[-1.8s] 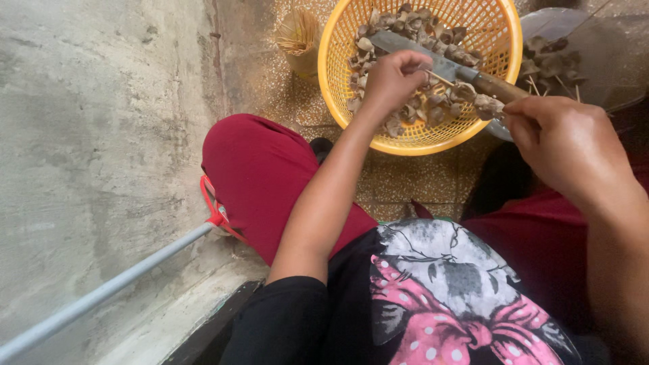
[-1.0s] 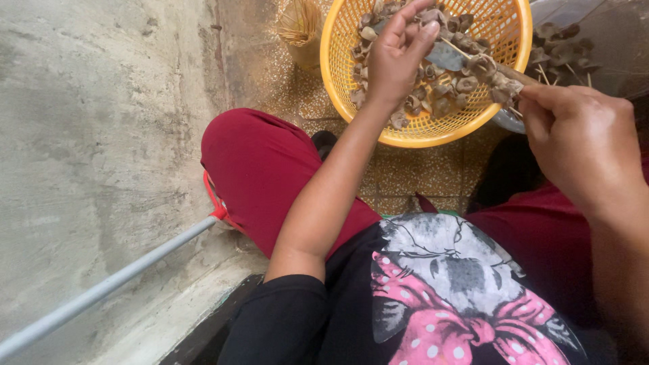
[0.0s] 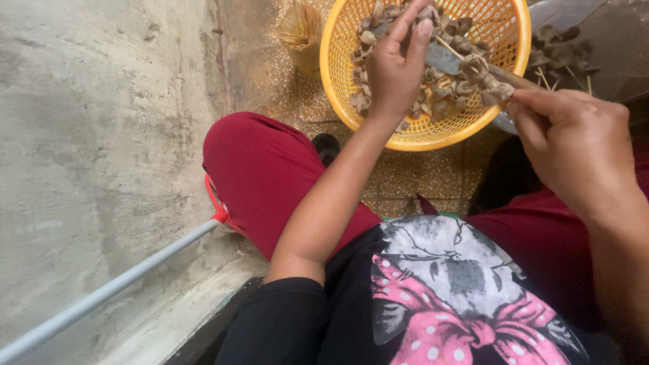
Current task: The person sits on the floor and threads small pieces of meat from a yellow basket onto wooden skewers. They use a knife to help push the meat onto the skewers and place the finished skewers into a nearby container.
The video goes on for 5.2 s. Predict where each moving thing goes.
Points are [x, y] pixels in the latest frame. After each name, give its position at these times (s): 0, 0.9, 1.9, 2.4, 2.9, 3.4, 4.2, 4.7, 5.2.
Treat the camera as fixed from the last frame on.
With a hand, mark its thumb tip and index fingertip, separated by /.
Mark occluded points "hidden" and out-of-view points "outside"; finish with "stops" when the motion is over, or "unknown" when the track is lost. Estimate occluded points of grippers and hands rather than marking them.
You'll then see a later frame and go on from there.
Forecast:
wooden skewer with meat pieces: [479, 73] [484, 63] [476, 54] [476, 55] [469, 53] [482, 63] [481, 59] outside hidden
grey meat piece: [427, 14] [445, 14] [443, 3] [439, 5] [439, 6] [455, 44] [456, 45] hidden hidden
left hand: [428, 26]/[423, 2] [438, 22]/[439, 0] [464, 45]/[470, 37] [468, 50]/[478, 38] [456, 31]/[471, 24] [489, 72]/[497, 59] [476, 67]/[444, 40] [434, 31]/[419, 8] [398, 78]/[396, 80]
right hand: [515, 107]/[518, 95] [517, 97]/[518, 82] [505, 90]/[503, 81] [504, 94]/[497, 88] [501, 92]/[496, 87] [504, 83]/[508, 85] [489, 80]/[499, 100] [624, 83]/[641, 69] [568, 69]/[588, 42]

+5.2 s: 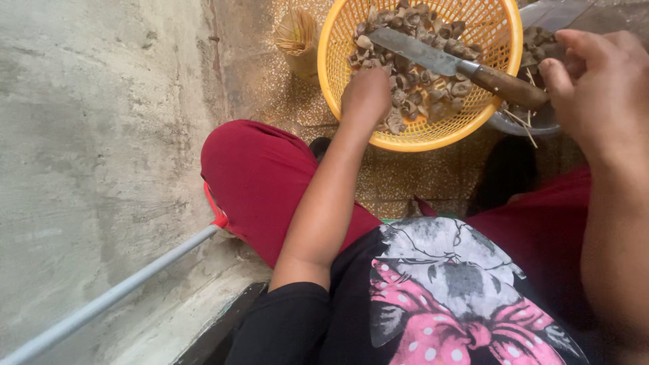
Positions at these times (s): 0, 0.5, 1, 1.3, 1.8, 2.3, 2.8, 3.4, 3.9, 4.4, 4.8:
wooden skewer: hidden hidden hidden [267, 11] [441, 65] [522, 52] [500, 65] [495, 67] [483, 55] [471, 56] [476, 60]
wooden skewer: hidden hidden hidden [270, 17] [434, 65] [415, 115] [401, 113] [366, 118] [370, 110] [367, 113] [369, 116]
grey meat piece: hidden hidden hidden hidden hidden hidden hidden hidden [401, 20] [421, 16] [428, 24]
left hand: [387, 79]/[385, 82] [281, 48]/[281, 33] [267, 23]/[276, 34] outside [407, 24]/[412, 16] [377, 63]/[375, 70] [374, 69]/[376, 68] [374, 61]/[375, 62] [403, 24]/[407, 8] [404, 20]/[411, 9] [417, 31]/[419, 11]
right hand: [551, 67]/[569, 40] [548, 75]/[556, 53] [541, 67]/[551, 47] [528, 68]/[538, 48] [482, 91]/[455, 77] [537, 80]/[542, 74] [525, 87]/[528, 83] [513, 87]/[517, 79] [514, 81]/[513, 60] [504, 88]/[497, 71] [507, 85]/[501, 71]

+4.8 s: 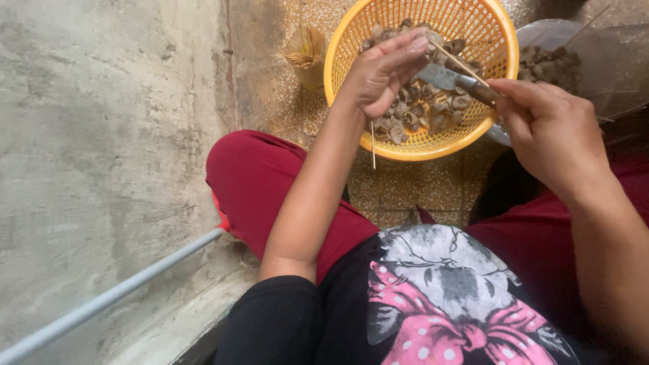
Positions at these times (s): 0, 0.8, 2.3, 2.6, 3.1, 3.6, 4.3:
wooden skewer: [473, 74] [463, 81] [471, 68] [472, 68] [491, 72] [479, 59] hidden
wooden skewer: [372, 125] [372, 126] [376, 157] [377, 139] [379, 108] [380, 165] [379, 158]
grey meat piece: [430, 41] [410, 28] [449, 29] [451, 30] [480, 42] [468, 40] hidden
left hand: [419, 47]/[422, 28] [403, 34]/[400, 22] [433, 32]/[436, 18] [437, 36]/[441, 19] [471, 53]/[469, 33] [462, 52]/[461, 36] [435, 95]/[436, 84]
right hand: [501, 98]/[496, 85] [491, 107]/[485, 93] [494, 97]/[488, 79] [491, 95]/[486, 77] [496, 77]/[493, 70] [478, 63]/[484, 70] [613, 87]/[610, 69]

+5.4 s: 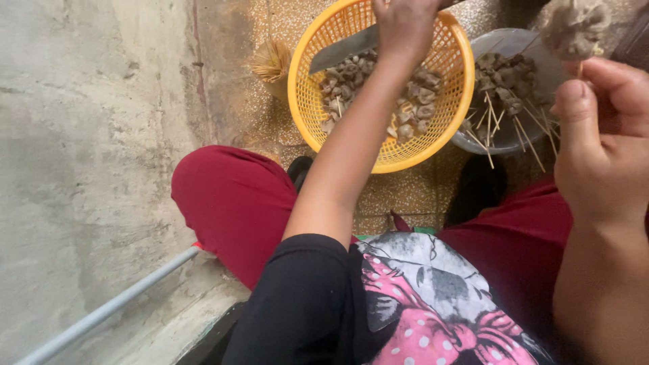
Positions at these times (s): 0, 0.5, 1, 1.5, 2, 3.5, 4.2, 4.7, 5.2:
wooden-handled knife: [377, 34] [361, 51] stops
wooden skewer: [581, 56] [559, 55] [506, 65] [410, 101] [404, 106] [416, 98] [421, 96] [496, 78] [469, 83]
wooden skewer: [340, 107] [341, 158] [340, 173] [333, 160] [338, 178] [331, 168] [335, 175] [339, 111] [334, 119]
grey meat piece: [574, 26] [557, 38] [501, 51] [415, 102] [406, 105] [420, 98] [423, 96] [492, 70] [474, 86]
grey meat piece: hidden hidden hidden [357, 69] [373, 82] [398, 78] [401, 70] [468, 50] [444, 65]
left hand: [430, 8]/outside [373, 70]/[383, 65] [372, 90]/[371, 90] [356, 73]/[355, 62] [369, 80]/[369, 70] [383, 88]/[388, 60] [398, 77]/[405, 76] [417, 79]/[425, 67] [401, 88]/[392, 76]
right hand: [574, 109]/[581, 86] [560, 105]/[564, 88] [520, 100]/[519, 81] [447, 130]/[442, 116] [435, 128]/[428, 116] [449, 125]/[445, 109] [457, 126]/[456, 122] [512, 96]/[504, 96] [495, 113]/[496, 106]

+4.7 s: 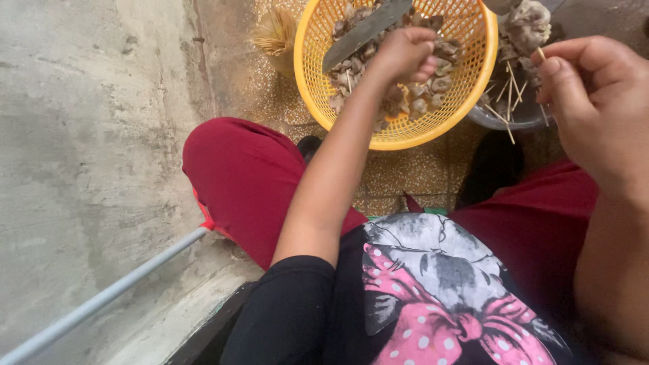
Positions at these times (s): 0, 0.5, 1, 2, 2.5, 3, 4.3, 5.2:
wooden skewer: [531, 35] [502, 41] [429, 73] [429, 82] [426, 74] [426, 70] hidden hidden
wooden skewer: [349, 83] [344, 92] [348, 129] [347, 137] [350, 140] [353, 147] [412, 94] [448, 65]
grey meat piece: [528, 25] [508, 43] [443, 77] [445, 87] [440, 81] [440, 79] hidden hidden
grey meat piece: [502, 3] [475, 19] [410, 65] [411, 73] [411, 65] [412, 58] hidden hidden
grey meat piece: hidden [410, 54] [363, 34] [377, 37] [387, 32] [392, 30] hidden hidden
left hand: [434, 46]/[442, 34] [416, 57]/[407, 44] [360, 39]/[357, 15] [377, 46]/[375, 19] [380, 41]/[382, 20] [379, 37]/[384, 24] [417, 89]/[400, 80] [398, 57]/[398, 32]
right hand: [549, 55]/[539, 56] [530, 73]/[531, 66] [468, 104]/[470, 92] [466, 109]/[467, 95] [463, 107]/[461, 95] [460, 100]/[457, 91] [406, 122]/[419, 86] [472, 92]/[472, 80]

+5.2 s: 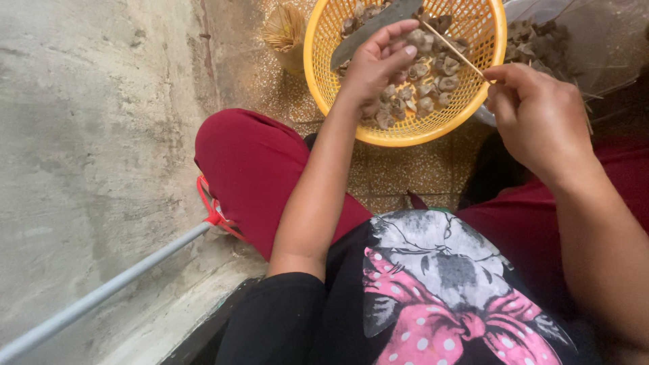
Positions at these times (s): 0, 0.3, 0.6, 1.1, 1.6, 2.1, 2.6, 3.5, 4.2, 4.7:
wooden skewer: [467, 61] [453, 62] [445, 62] [443, 72] [442, 71] [446, 68] [450, 64] [589, 30] [609, 40] [605, 45]
grey meat piece: [417, 40] [406, 25] [396, 21] [394, 24] [398, 24] [405, 23] [428, 30] [582, 18] [606, 16] [600, 18]
left hand: [413, 53]/[413, 28] [397, 38]/[402, 10] [394, 34]/[396, 15] [388, 33]/[390, 14] [398, 33]/[397, 11] [398, 30]/[404, 17] [420, 40]/[426, 22] [366, 54]/[360, 37] [405, 102]/[398, 73] [356, 77]/[360, 77]
right hand: [491, 89]/[491, 76] [483, 90]/[480, 72] [476, 92]/[471, 73] [475, 99]/[470, 82] [477, 102]/[470, 84] [475, 95]/[468, 78] [470, 86]/[465, 70] [596, 59]/[578, 51] [619, 79]/[608, 65] [615, 85]/[606, 69]

